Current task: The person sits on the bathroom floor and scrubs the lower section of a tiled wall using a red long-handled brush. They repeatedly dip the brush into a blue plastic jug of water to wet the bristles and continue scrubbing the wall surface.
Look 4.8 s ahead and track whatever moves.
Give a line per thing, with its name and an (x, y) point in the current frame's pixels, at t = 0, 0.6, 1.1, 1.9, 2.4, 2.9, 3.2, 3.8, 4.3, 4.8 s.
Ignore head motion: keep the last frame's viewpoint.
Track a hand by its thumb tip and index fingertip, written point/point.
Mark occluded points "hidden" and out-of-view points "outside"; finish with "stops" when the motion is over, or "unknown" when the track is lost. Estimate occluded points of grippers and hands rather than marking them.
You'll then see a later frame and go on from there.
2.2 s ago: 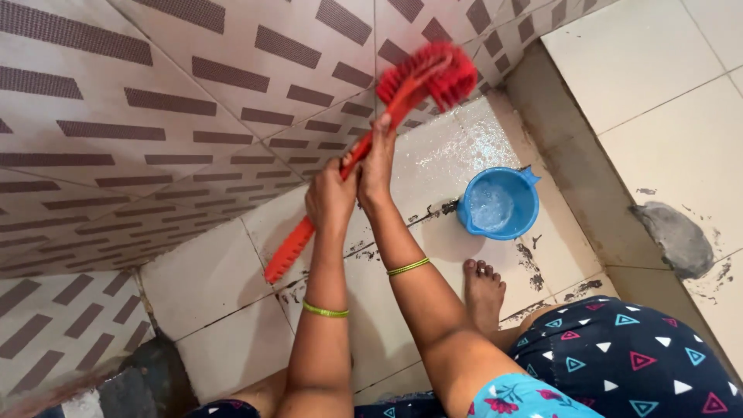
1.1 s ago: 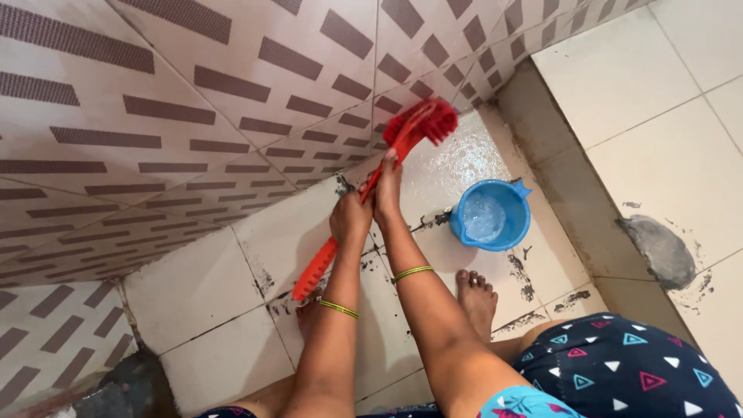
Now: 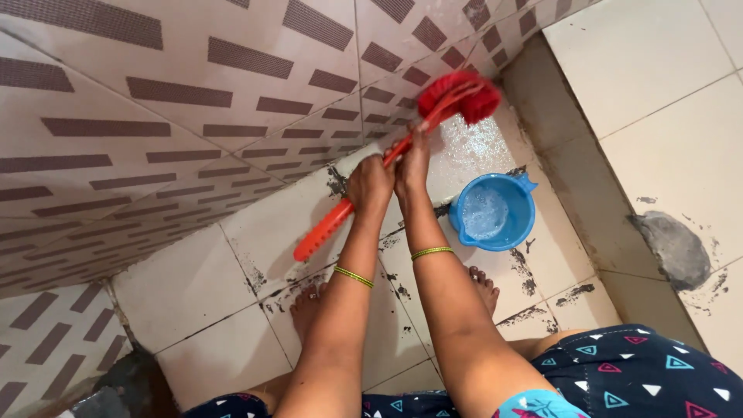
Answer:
red long-handled scrub brush: (398, 151) (403, 133) (392, 117) (355, 170) (333, 185) (401, 154) (367, 169) (417, 114) (407, 139) (418, 149)
left hand: (391, 157)/(383, 166) (393, 150)/(384, 155) (377, 141)/(365, 143) (357, 178)/(342, 182) (336, 188)/(327, 193) (403, 157)/(395, 168) (370, 185)/(360, 188) (403, 137)/(394, 140) (398, 155)/(394, 162) (419, 154)/(415, 160)
right hand: (422, 122)/(407, 121) (427, 108)/(410, 117) (420, 94)/(401, 96) (377, 144)/(359, 159) (353, 160)/(335, 172) (422, 129)/(405, 141) (385, 143)/(370, 155) (447, 94)/(425, 107) (433, 108)/(416, 126) (443, 110)/(428, 130)

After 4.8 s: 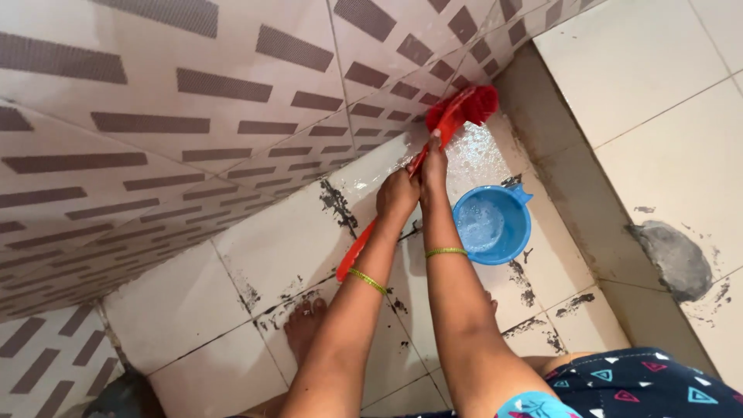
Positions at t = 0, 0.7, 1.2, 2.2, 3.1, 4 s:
red long-handled scrub brush: (417, 161) (416, 165) (414, 166) (364, 197) (381, 189) (362, 183)
blue plastic jug: (490, 225) (490, 225) (490, 225) (490, 225) (504, 218) (489, 250)
left hand: (418, 167)/(414, 172) (411, 171)/(405, 179) (411, 177)/(406, 179) (361, 202)/(353, 209) (385, 191)/(372, 198) (366, 187)/(353, 194)
right hand: (443, 122)/(427, 142) (443, 128)/(419, 144) (436, 128)/(416, 146) (392, 156)/(369, 176) (450, 199)/(471, 187) (483, 127)/(467, 113)

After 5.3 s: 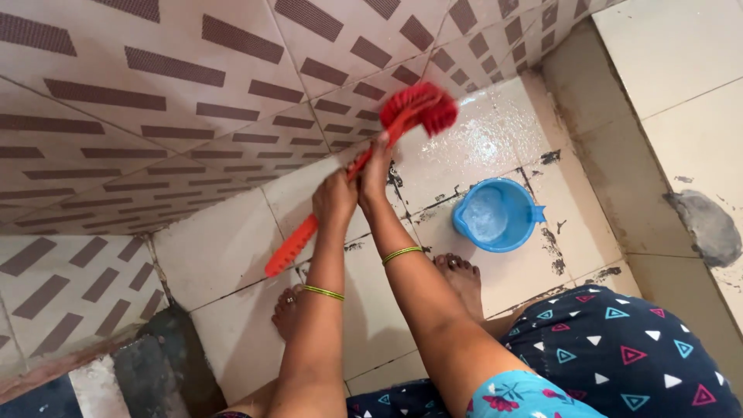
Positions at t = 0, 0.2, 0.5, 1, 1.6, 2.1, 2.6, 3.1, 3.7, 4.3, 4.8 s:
red long-handled scrub brush: (362, 160) (368, 146) (357, 141) (373, 127) (390, 126) (385, 156) (378, 163) (358, 133) (330, 137) (351, 130) (357, 159)
left hand: (357, 175)/(348, 178) (357, 167)/(349, 168) (339, 162)/(338, 161) (358, 155)/(349, 155) (379, 150)/(370, 146) (383, 167)/(376, 171) (374, 172)/(366, 176) (337, 157)/(336, 159) (312, 165)/(306, 169) (335, 158)/(329, 163) (342, 164)/(342, 176)
right hand: (389, 131)/(373, 140) (396, 122)/(381, 128) (373, 126)/(361, 133) (398, 108)/(383, 111) (415, 108)/(402, 116) (410, 122)/(395, 133) (404, 129)/(389, 137) (369, 120)/(361, 112) (341, 125)/(329, 125) (366, 120)/(354, 118) (379, 141)/(364, 143)

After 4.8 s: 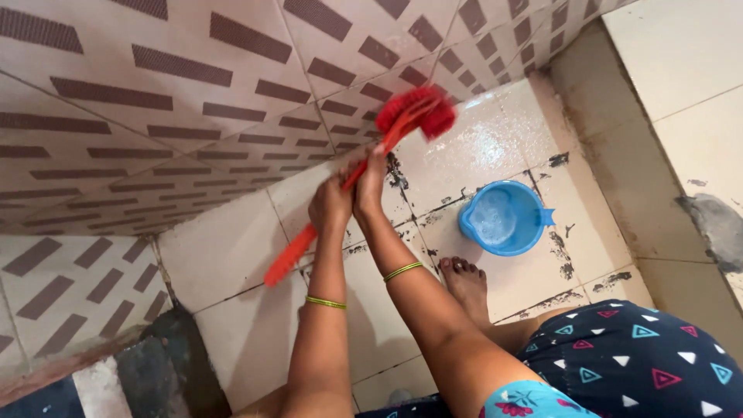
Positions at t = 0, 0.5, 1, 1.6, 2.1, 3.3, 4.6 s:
red long-handled scrub brush: (361, 168) (371, 190) (400, 157) (404, 128) (382, 136) (286, 182) (333, 164)
left hand: (346, 174)/(345, 185) (368, 190)/(364, 202) (394, 172)/(382, 169) (389, 158)/(376, 155) (368, 163)/(359, 161) (283, 203)/(275, 207) (322, 188)/(315, 191)
right hand: (383, 151)/(367, 153) (389, 156)/(376, 167) (428, 133)/(409, 138) (433, 110)/(410, 111) (408, 115)/(387, 119) (308, 153)/(292, 163) (356, 146)/(338, 154)

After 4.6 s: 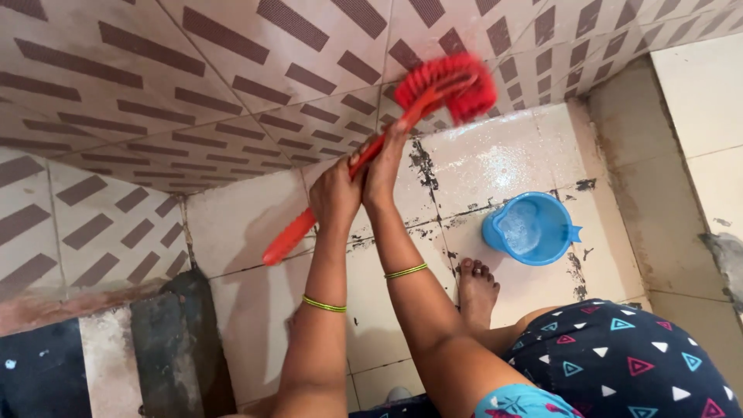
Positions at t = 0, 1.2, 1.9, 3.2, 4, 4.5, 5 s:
red long-handled scrub brush: (375, 149) (415, 167) (404, 159) (387, 176) (395, 175) (407, 151) (383, 126)
left hand: (360, 171)/(351, 173) (415, 176)/(404, 184) (400, 171)/(388, 178) (383, 182)/(378, 190) (392, 181)/(385, 185) (394, 166)/(387, 166) (359, 158)/(354, 156)
right hand: (403, 132)/(381, 139) (445, 137)/(426, 149) (440, 132)/(418, 142) (414, 147)/(394, 164) (430, 143)/(407, 158) (442, 129)/(416, 136) (409, 113)/(388, 116)

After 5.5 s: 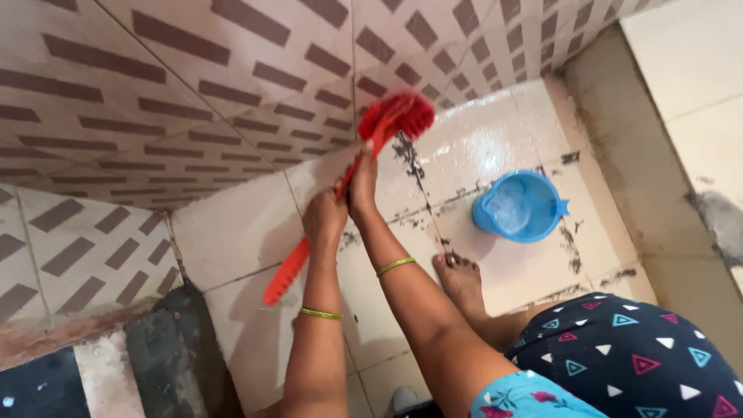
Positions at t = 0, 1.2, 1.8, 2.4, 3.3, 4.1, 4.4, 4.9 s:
red long-handled scrub brush: (352, 174) (378, 173) (362, 166) (314, 190) (350, 135) (338, 189) (310, 150) (323, 151)
left hand: (341, 188)/(337, 199) (386, 174)/(373, 182) (370, 168)/(358, 176) (314, 193)/(305, 200) (335, 161)/(336, 160) (332, 197)/(327, 200) (296, 181)/(296, 178) (308, 184)/(307, 184)
right hand: (373, 138)/(355, 156) (461, 179)/(459, 182) (400, 133)/(384, 144) (329, 145)/(319, 161) (364, 119)/(353, 122) (355, 149)/(343, 164) (323, 134)/(312, 140) (343, 131)/(326, 142)

